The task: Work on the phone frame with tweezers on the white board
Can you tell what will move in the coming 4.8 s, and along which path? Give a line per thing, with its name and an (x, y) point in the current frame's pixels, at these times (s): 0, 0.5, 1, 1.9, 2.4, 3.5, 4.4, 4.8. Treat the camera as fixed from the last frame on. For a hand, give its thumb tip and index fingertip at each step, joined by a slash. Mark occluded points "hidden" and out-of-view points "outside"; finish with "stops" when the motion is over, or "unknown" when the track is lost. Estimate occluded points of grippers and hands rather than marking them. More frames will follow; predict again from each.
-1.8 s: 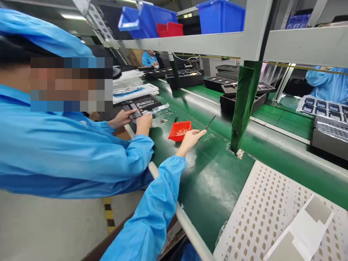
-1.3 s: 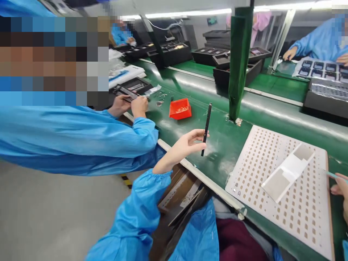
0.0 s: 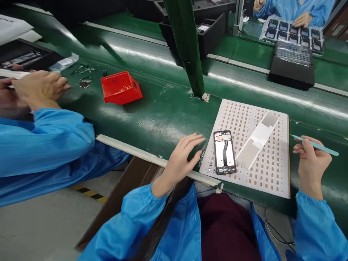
teal tweezers: (315, 145) (270, 159) (271, 159) (274, 161) (236, 171) (235, 171) (239, 183) (251, 172)
left hand: (199, 150)/(207, 138) (220, 175)/(220, 177) (220, 173)/(219, 176) (217, 166)/(217, 166) (210, 188)/(217, 179) (207, 184)/(214, 179) (209, 177)/(210, 181) (197, 181)/(198, 185)
right hand: (300, 140)/(300, 139) (259, 156)/(259, 155) (261, 156)/(260, 155) (262, 157)/(263, 155) (221, 171)/(223, 172) (221, 170)/(225, 171) (225, 181)/(225, 181) (234, 168)/(235, 169)

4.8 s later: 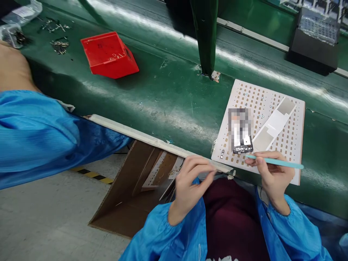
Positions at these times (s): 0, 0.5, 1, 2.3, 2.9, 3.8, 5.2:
teal tweezers: (276, 162) (268, 106) (262, 107) (294, 136) (290, 135) (270, 105) (261, 103)
left hand: (212, 168)/(215, 172) (159, 168)/(157, 175) (191, 151)/(201, 147) (257, 140)/(267, 136) (256, 139)/(266, 136) (231, 110)/(236, 112) (233, 112)/(239, 110)
right hand: (256, 157)/(257, 158) (253, 104)/(254, 108) (249, 106)/(251, 110) (283, 130)/(280, 134) (279, 129)/(276, 132) (257, 108)/(257, 110) (248, 105)/(249, 107)

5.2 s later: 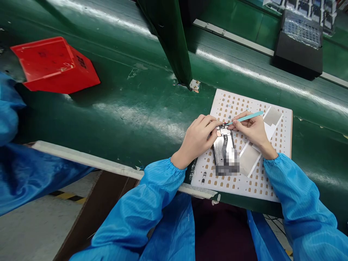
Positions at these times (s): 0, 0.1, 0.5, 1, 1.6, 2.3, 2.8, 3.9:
teal tweezers: (245, 118) (245, 118) (245, 119) (245, 118) (245, 120) (242, 131) stops
right hand: (231, 121)/(233, 121) (231, 121)/(233, 121) (231, 122)/(233, 121) (231, 121)/(233, 122) (231, 124)/(232, 124) (232, 129)/(228, 131) stops

